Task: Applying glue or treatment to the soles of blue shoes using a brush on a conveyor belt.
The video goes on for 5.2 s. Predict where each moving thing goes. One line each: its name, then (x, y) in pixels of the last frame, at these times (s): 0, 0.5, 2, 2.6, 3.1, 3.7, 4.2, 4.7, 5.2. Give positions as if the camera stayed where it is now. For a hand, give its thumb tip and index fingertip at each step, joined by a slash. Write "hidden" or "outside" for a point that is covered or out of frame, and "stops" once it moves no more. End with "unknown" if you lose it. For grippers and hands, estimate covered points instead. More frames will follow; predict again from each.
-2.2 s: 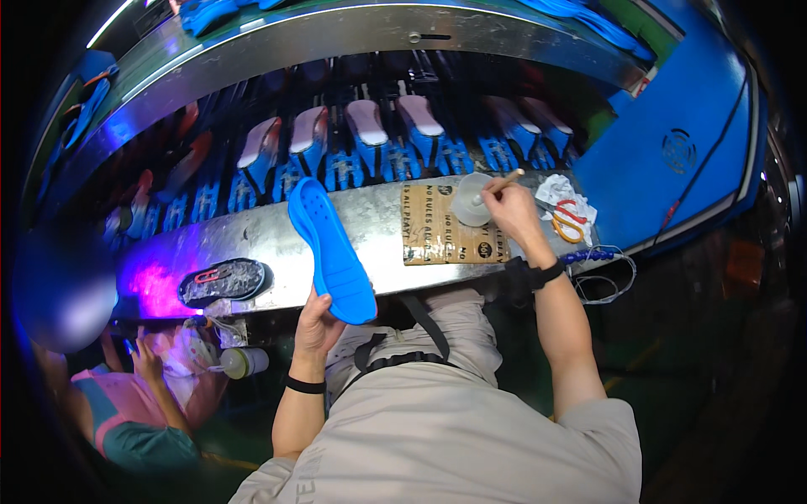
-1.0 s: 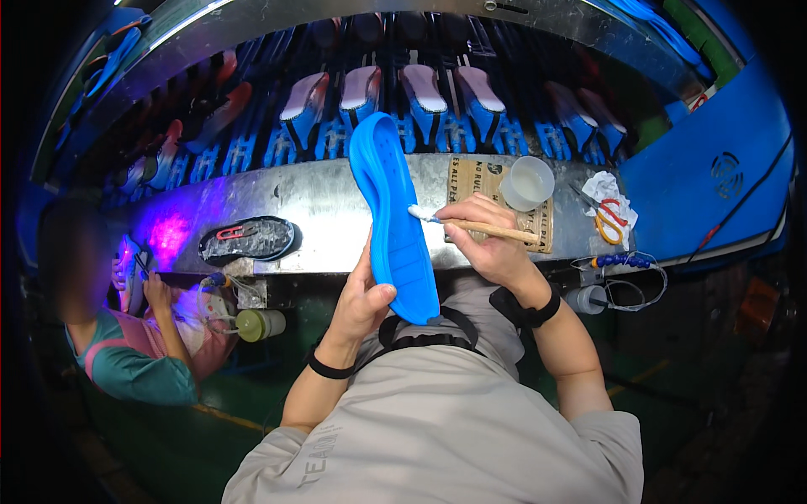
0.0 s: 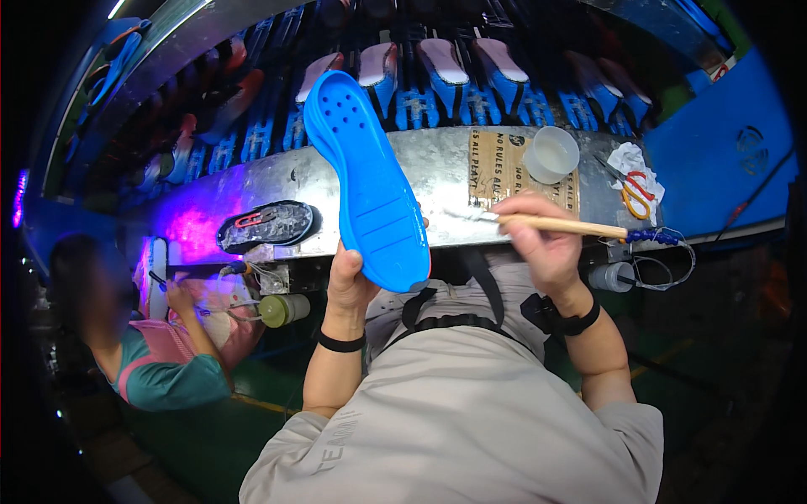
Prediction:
wooden-handled glue brush: (540, 223) (519, 200) (505, 211) (511, 201) (581, 146) (532, 182) (486, 198) (480, 227) (491, 248)
blue shoe sole: (369, 185) (333, 190) outside stops
blue shoe sole: hidden hidden (119, 65) (102, 93) (382, 274) (400, 247) (395, 244) (372, 229) (367, 218)
left hand: (352, 253)/(391, 192) (281, 246)/(359, 203) (117, 92)/(107, 102) (53, 183)/(55, 189) (311, 184)/(340, 172) (384, 271)/(397, 220) (378, 267)/(397, 219) (358, 251)/(374, 203) (351, 240)/(364, 194)
right hand: (507, 227)/(497, 214) (502, 193)/(498, 177) (492, 210)/(488, 194) (492, 197)/(491, 183) (563, 148)/(562, 152) (509, 181)/(502, 171) (460, 208)/(453, 195) (453, 241)/(445, 230) (460, 268)/(450, 257)

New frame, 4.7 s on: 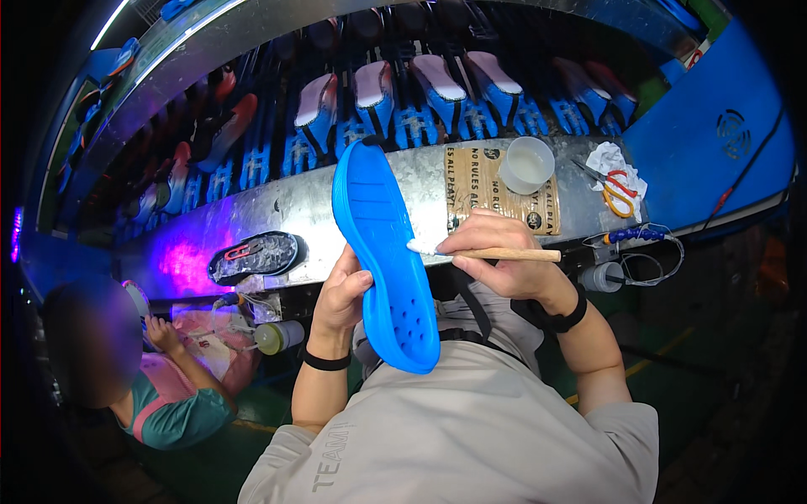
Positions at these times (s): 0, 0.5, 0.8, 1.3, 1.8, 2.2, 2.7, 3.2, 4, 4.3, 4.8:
wooden-handled glue brush: (485, 252) (496, 273) (528, 224) (500, 213) (492, 219) (492, 217) (511, 191) (532, 164) (530, 177) stops
blue shoe sole: (386, 257) (378, 248) (347, 246) (323, 249) (330, 240) (220, 67) (186, 7) stops
left hand: (370, 274)/(377, 226) (361, 265)/(367, 218) (321, 260)/(372, 220) (307, 267)/(347, 239) (294, 264)/(341, 235) (117, 137)/(193, 64) (385, 314)/(528, 290) (535, 502)/(572, 485) (624, 465)/(652, 443) (554, 396)/(565, 400) (421, 302)/(420, 295)
right hand: (458, 260)/(450, 251) (466, 285)/(457, 276) (501, 231)/(493, 217) (484, 210)/(480, 195) (481, 215)/(477, 202) (481, 214)/(477, 201) (479, 213)/(476, 198) (535, 163)/(526, 143) (447, 320)/(444, 322) (443, 324)/(439, 325) (429, 324)/(429, 321)

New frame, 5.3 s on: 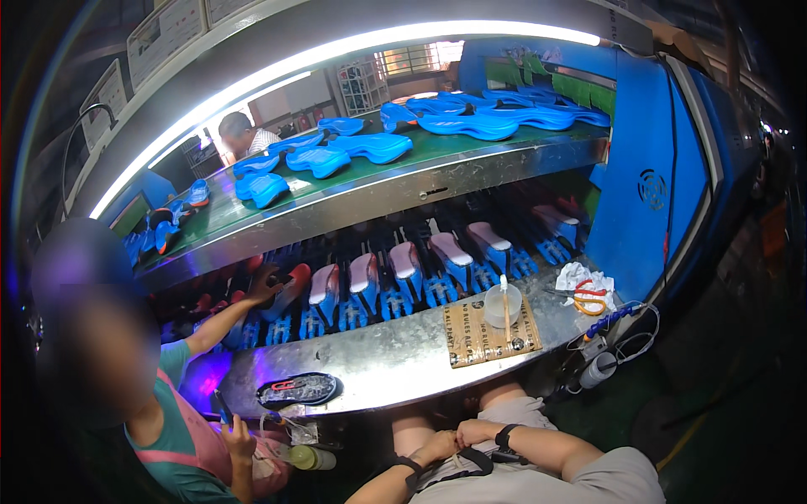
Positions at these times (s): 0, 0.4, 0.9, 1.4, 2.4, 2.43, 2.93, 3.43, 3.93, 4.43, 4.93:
wooden-handled glue brush: (506, 310) (506, 310) (506, 310) (506, 310) (502, 306) (501, 305) (552, 296) (519, 305) (485, 342) (482, 365) (491, 357)
left hand: (461, 445)/(459, 441) (464, 444)/(462, 440) (463, 445)/(463, 445) (452, 449)/(444, 452) (452, 450)/(448, 450) (454, 448)/(451, 447) (472, 430)/(479, 427) (455, 428)/(455, 419) (288, 199)/(260, 185) (199, 210)/(198, 198) (208, 200)/(208, 194)
right hand: (466, 443)/(461, 447) (467, 442)/(463, 444) (470, 430)/(464, 429) (458, 430)/(453, 429) (504, 326)/(498, 309) (503, 323)/(496, 308) (566, 297)/(552, 295) (547, 306)/(534, 311) (493, 339)/(482, 338) (478, 368)/(476, 364) (482, 363)/(481, 357)

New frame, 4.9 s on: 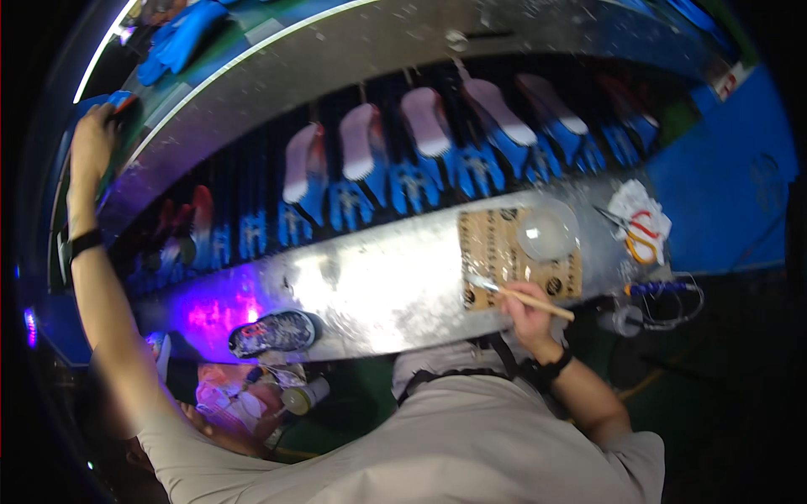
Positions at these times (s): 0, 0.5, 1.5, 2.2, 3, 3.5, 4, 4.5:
wooden-handled glue brush: (521, 296) (531, 245) (582, 198) (495, 253) (507, 318) (526, 315) (517, 334) (530, 293)
blue shoe sole: (116, 106) (117, 121) (368, 322) (405, 341) (380, 328) (371, 332) (356, 337) (324, 351)
left hand: (107, 122)/(108, 112) (115, 155)/(120, 163) (372, 376)/(385, 316) (416, 425)/(413, 331) (394, 418)/(391, 325) (387, 419)/(387, 325) (390, 428)/(385, 327) (305, 419)/(358, 340)
right hand: (508, 298)/(507, 289) (543, 266)/(529, 263) (573, 229)/(572, 224) (471, 322)/(464, 308) (478, 377)/(472, 372) (491, 381)/(484, 372) (487, 397)/(480, 391) (510, 345)/(504, 333)

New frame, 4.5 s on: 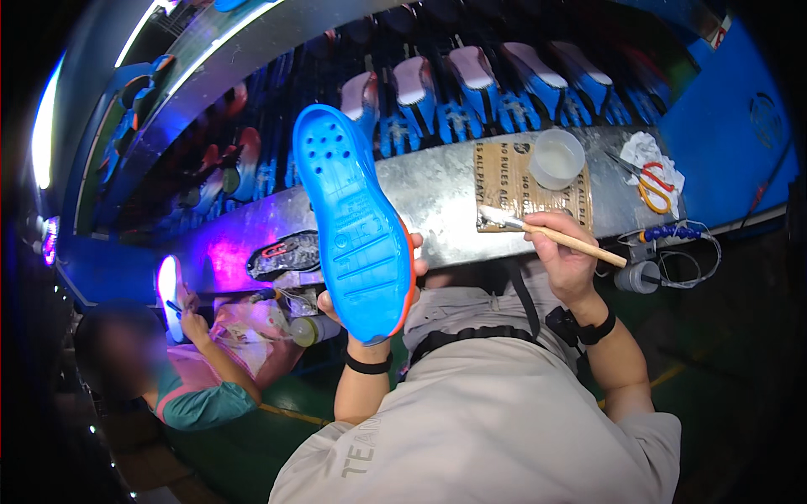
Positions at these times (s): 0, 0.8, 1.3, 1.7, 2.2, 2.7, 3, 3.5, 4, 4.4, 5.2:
wooden-handled glue brush: (552, 236) (523, 214) (523, 220) (520, 218) (520, 218) (517, 220) (515, 218) (586, 145) (585, 156) (515, 191) (508, 230)
blue shoe sole: (353, 224) (342, 218) (351, 214) (338, 169) (195, 14) stops
blue shoe sole: hidden hidden hidden (120, 104) (120, 104) (134, 103) (121, 141) (403, 287) (418, 258) (430, 261) (409, 247)
left hand: (319, 297)/(387, 221) (294, 287)/(358, 242) (299, 283)/(380, 234) (246, 257)/(361, 175) (160, 45)/(174, 47) (141, 120)/(138, 127) (95, 215)/(88, 226) (345, 236)/(367, 218) (407, 293)/(414, 235) (415, 297)/(428, 237) (389, 282)/(411, 227)
right hand: (534, 238)/(528, 224) (506, 214)/(504, 204) (505, 217)/(503, 206) (507, 217)/(504, 208) (507, 219)/(503, 209) (502, 221)/(498, 211) (500, 216)/(496, 205) (567, 149)/(568, 148) (567, 156)/(568, 151) (492, 201)/(484, 186) (482, 239)/(474, 231)

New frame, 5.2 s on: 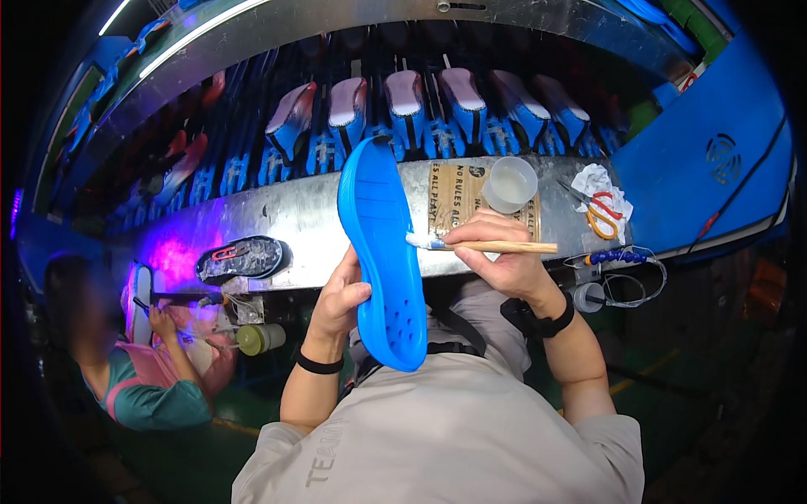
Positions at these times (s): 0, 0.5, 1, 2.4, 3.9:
wooden-handled glue brush: (483, 244) (488, 279) (490, 200) (468, 232) (469, 244)
blue shoe sole: (383, 255) (380, 256) (389, 268) (275, 175) outside
left hand: (368, 287)/(384, 236) (365, 284)/(377, 233) (370, 305)/(388, 246) (217, 190)/(293, 156) (151, 48)/(154, 45)
right hand: (459, 251)/(452, 243) (464, 287)/(457, 279) (466, 204)/(457, 193) (457, 229)/(453, 216) (453, 239)/(449, 225)

